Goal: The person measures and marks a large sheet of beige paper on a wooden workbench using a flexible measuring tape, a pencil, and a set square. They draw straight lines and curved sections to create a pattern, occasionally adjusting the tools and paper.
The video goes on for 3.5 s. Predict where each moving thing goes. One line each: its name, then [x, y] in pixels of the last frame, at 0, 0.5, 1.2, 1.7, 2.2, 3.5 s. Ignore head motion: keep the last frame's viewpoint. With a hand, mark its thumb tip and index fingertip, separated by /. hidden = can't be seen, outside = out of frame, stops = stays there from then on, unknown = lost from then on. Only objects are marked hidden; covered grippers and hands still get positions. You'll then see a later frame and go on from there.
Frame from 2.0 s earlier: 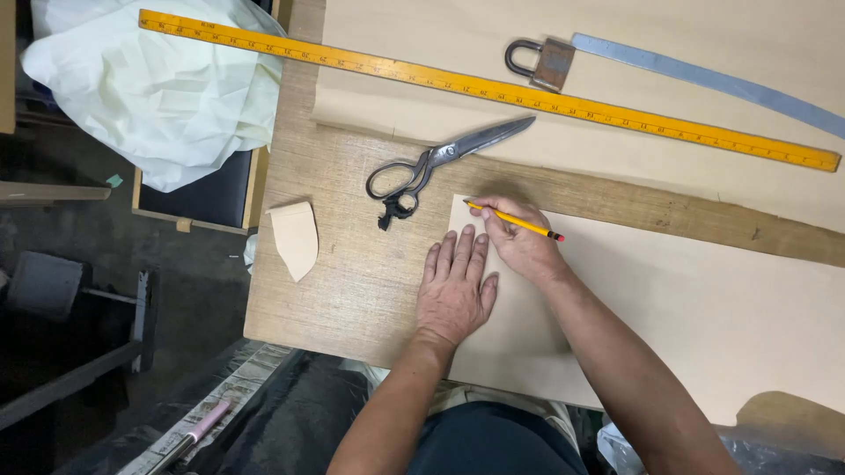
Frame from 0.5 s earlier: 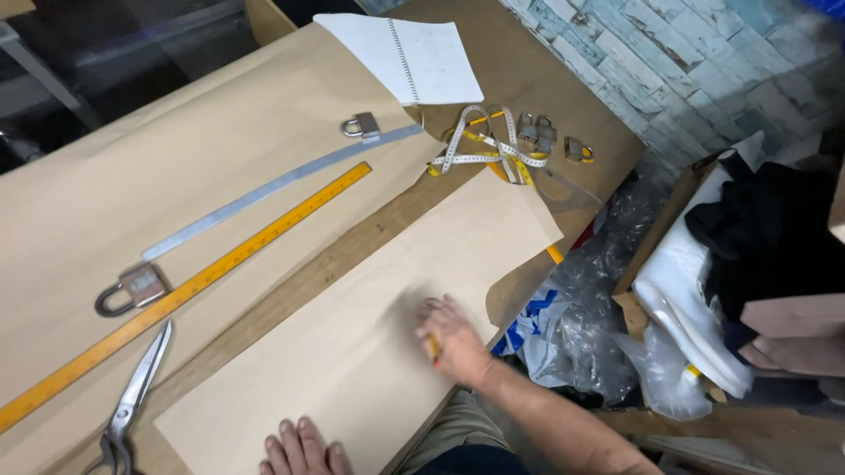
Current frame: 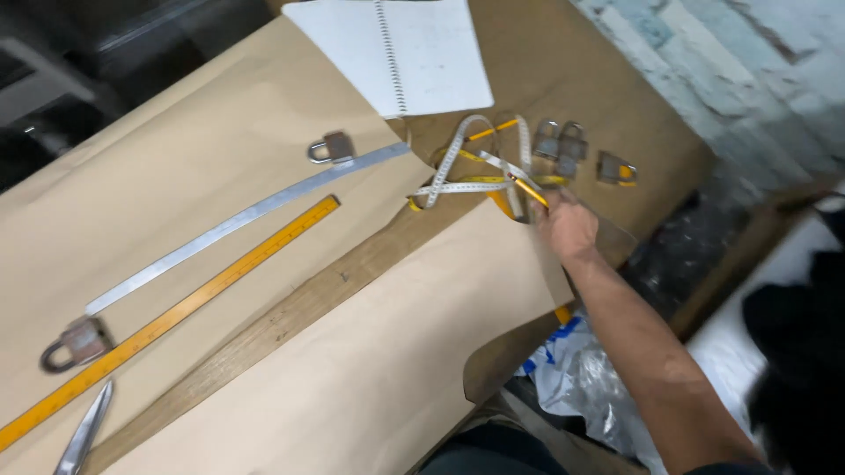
yellow pencil with red eraser: [531, 193] [517, 158] [515, 106] outside [437, 287] [556, 233]
yellow and white measuring tape: [482, 172] [474, 164] [490, 141] [532, 47] [356, 320] hidden
right hand: [533, 210]/[543, 203] [520, 173]/[526, 175] [521, 127]/[526, 130] outside/[637, 35] [447, 300]/[449, 307] [521, 210]/[498, 209]

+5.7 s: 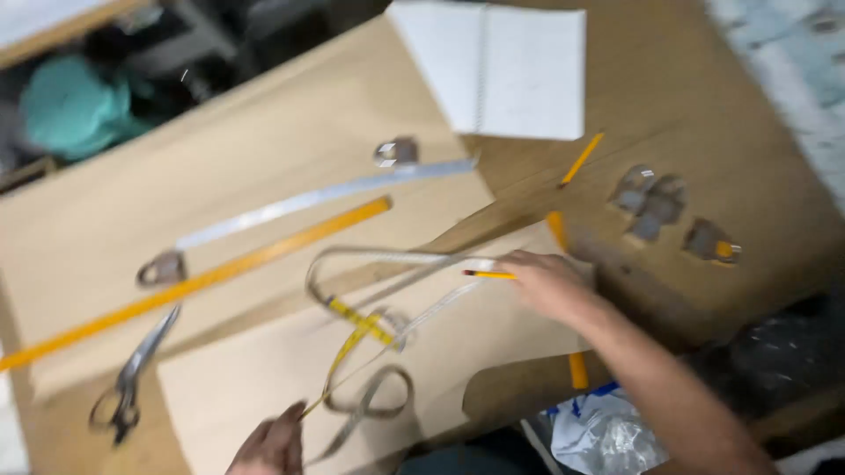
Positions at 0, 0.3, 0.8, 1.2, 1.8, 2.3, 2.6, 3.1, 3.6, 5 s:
yellow pencil with red eraser: [492, 274] [497, 290] [398, 332] [405, 319] [394, 351] [397, 333] [483, 285] [258, 390] [238, 357] [217, 370]
yellow and white measuring tape: [374, 330] [377, 350] [377, 348] [380, 352] [365, 368] [358, 368] [382, 355] [336, 391] [301, 379] [289, 381]
left hand: [306, 453]/[310, 416] [353, 441]/[344, 414] [343, 363]/[344, 372] [338, 385]/[334, 381] [335, 357]/[325, 359] [322, 348]/[325, 329] [318, 363]/[322, 357] [208, 411]/[213, 410] [182, 406]/[153, 393] [177, 403]/[155, 386]
right hand: [517, 289]/[493, 274] [498, 295]/[489, 283] [396, 342]/[401, 334] [402, 335]/[404, 337] [387, 364]/[397, 361] [377, 351]/[393, 348] [462, 298]/[472, 302] [253, 406]/[266, 402] [237, 369]/[257, 372] [196, 377]/[189, 368]

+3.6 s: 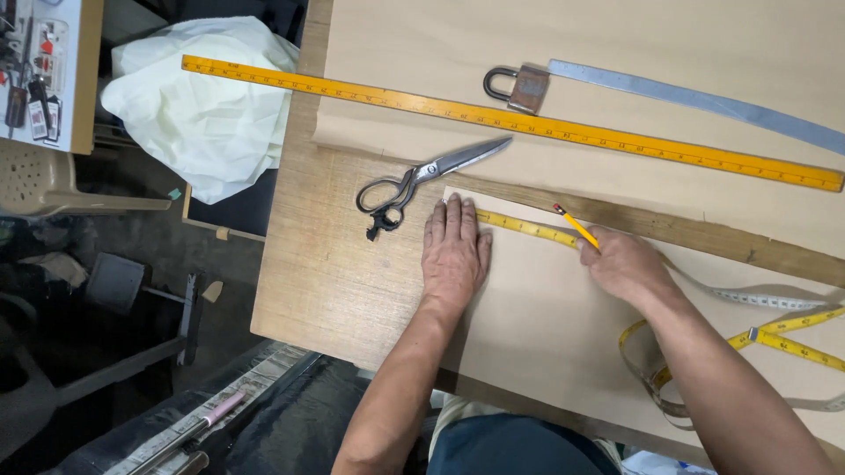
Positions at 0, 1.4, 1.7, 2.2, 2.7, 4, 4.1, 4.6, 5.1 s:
yellow pencil with red eraser: [580, 228] [573, 233] [560, 229] [588, 239] [590, 293] [742, 332] [776, 337] outside outside
yellow and white measuring tape: [700, 317] [716, 318] [714, 323] [717, 319] [705, 344] [710, 330] [737, 342] [779, 370] [803, 369]
left hand: [490, 236]/[470, 203] [486, 229]/[471, 196] [485, 229]/[470, 197] [485, 230]/[470, 197] [477, 256]/[460, 223] [492, 256]/[478, 223] [495, 256]/[481, 223] [520, 258]/[497, 226] [519, 258]/[498, 227]
right hand: [582, 243]/[580, 255] [541, 222]/[531, 205] [532, 219]/[523, 206] [568, 219]/[559, 195] [584, 275]/[579, 260] [730, 306]/[724, 299] [764, 312]/[757, 307] outside outside

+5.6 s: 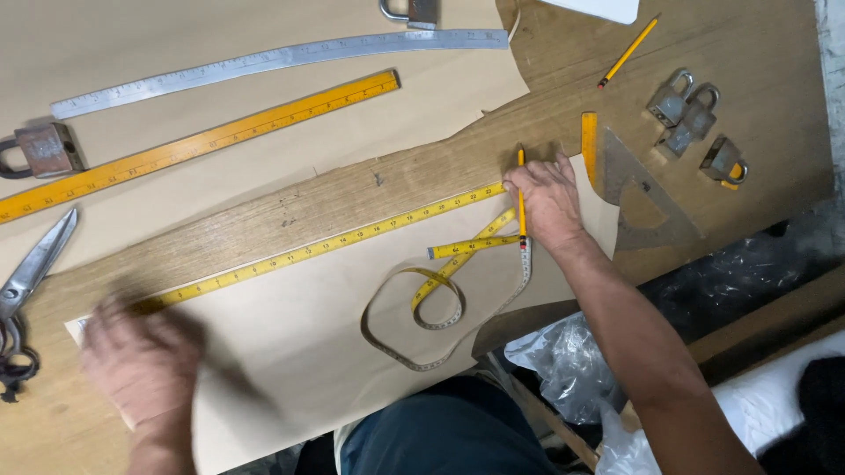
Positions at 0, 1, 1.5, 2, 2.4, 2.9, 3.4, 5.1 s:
yellow pencil with red eraser: [522, 199] [560, 188] [551, 177] [549, 178] [525, 191] [525, 189] [520, 229] outside
yellow and white measuring tape: [456, 251] [402, 231] [402, 229] [398, 229] [390, 231] [392, 232] [462, 248] [646, 64]
cut beige paper pattern piece: [363, 310] [363, 310] [363, 310] [363, 310] [363, 310] [363, 310] [363, 310] [348, 284]
left hand: [167, 316]/[154, 287] [477, 236]/[463, 203] [477, 234]/[465, 202] [477, 234]/[465, 202] [477, 234]/[464, 202] [478, 234]/[464, 203] [434, 302]/[407, 266] [253, 326]/[198, 285]
right hand: [510, 186]/[510, 185] [521, 186]/[503, 175] [518, 182]/[507, 182] [516, 181]/[502, 174] [491, 190]/[477, 186] [491, 190]/[479, 188] [497, 257]/[492, 193] outside

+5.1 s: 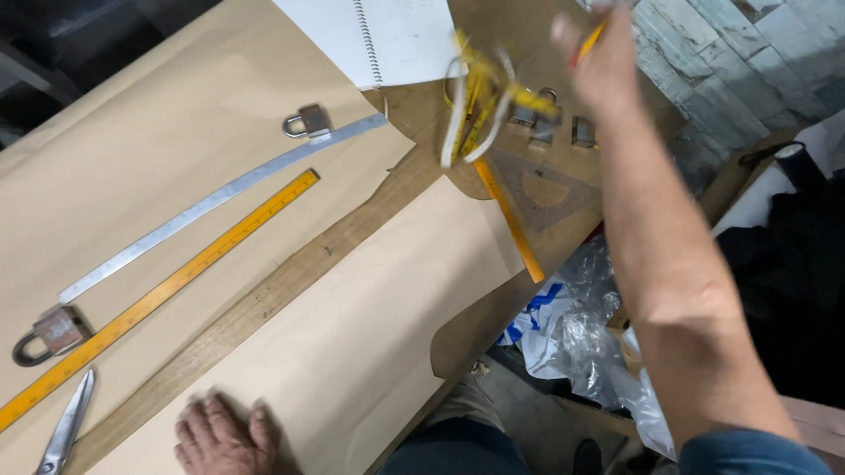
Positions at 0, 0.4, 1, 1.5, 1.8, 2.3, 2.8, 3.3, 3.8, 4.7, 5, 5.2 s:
yellow pencil with red eraser: [590, 41] [540, 229] [631, 235] [372, 370] [433, 287] [425, 284] [410, 274] stops
yellow and white measuring tape: [482, 95] [469, 110] stops
clear triangular set square: [544, 191] [548, 196] [605, 199] [364, 366] [362, 342] [374, 318] [363, 289] [352, 288] [354, 288] [353, 287] [354, 290] [345, 291]
left hand: [261, 410]/[206, 395] [317, 385]/[266, 369] [310, 383]/[266, 361] [344, 379]/[349, 365] [320, 398]/[332, 387] [366, 330]/[332, 308] [387, 288]/[339, 272] [373, 296]/[319, 287] [372, 298]/[322, 289] [364, 297]/[310, 291] [379, 295]/[333, 281] [400, 284]/[364, 257]
right hand: [556, 23]/[590, 6] [533, 219]/[546, 214] [640, 221]/[641, 222] [359, 343]/[354, 359] [415, 279]/[405, 275] [410, 281]/[394, 268] [394, 276]/[380, 262] [389, 281]/[377, 258] stops

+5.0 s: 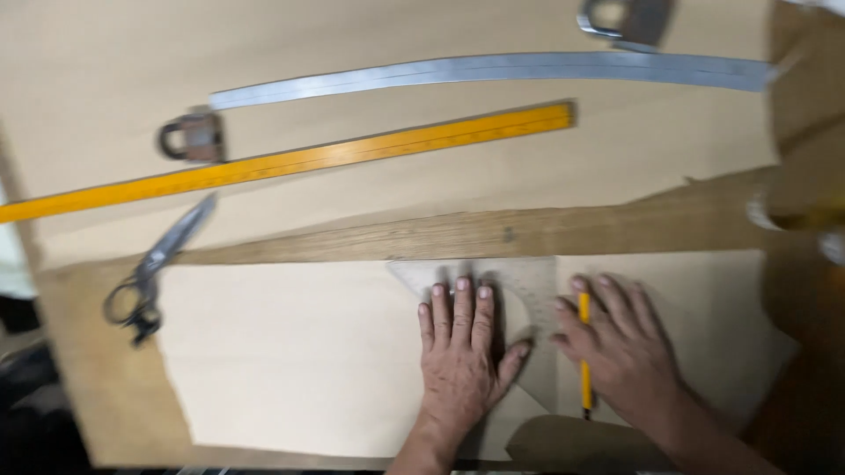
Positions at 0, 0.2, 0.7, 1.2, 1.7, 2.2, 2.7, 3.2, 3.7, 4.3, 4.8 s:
yellow pencil with red eraser: [585, 351] [587, 349] [594, 351] [619, 336] outside [614, 395] [582, 384] [444, 394] [152, 432] [113, 305] [116, 278]
clear triangular set square: [502, 310] [492, 301] [500, 302] [502, 309] [497, 304] [431, 333] [318, 365] [289, 339] [258, 339] [276, 319] [272, 316]
cut beige paper pattern piece: [449, 356] [449, 356] [449, 356] [449, 356] [449, 356] [449, 356] [438, 360] [401, 359] [398, 350] stops
left hand: [529, 346]/[487, 289] [564, 352]/[548, 291] [570, 349]/[551, 286] [552, 344]/[554, 288] [553, 344]/[551, 286] [476, 349]/[459, 297] [293, 372]/[253, 329] [285, 390]/[264, 342] [154, 453]/[170, 430] [160, 323]/[126, 303] [162, 305]/[143, 294]
right hand: [553, 337]/[558, 307] [553, 341]/[559, 304] [557, 342]/[566, 303] [584, 310]/[581, 284] [595, 450]/[585, 440] [588, 369]/[584, 344] [545, 369]/[585, 328] [427, 389]/[441, 349] [257, 393]/[267, 351] [278, 356]/[322, 289] [273, 354]/[315, 288]

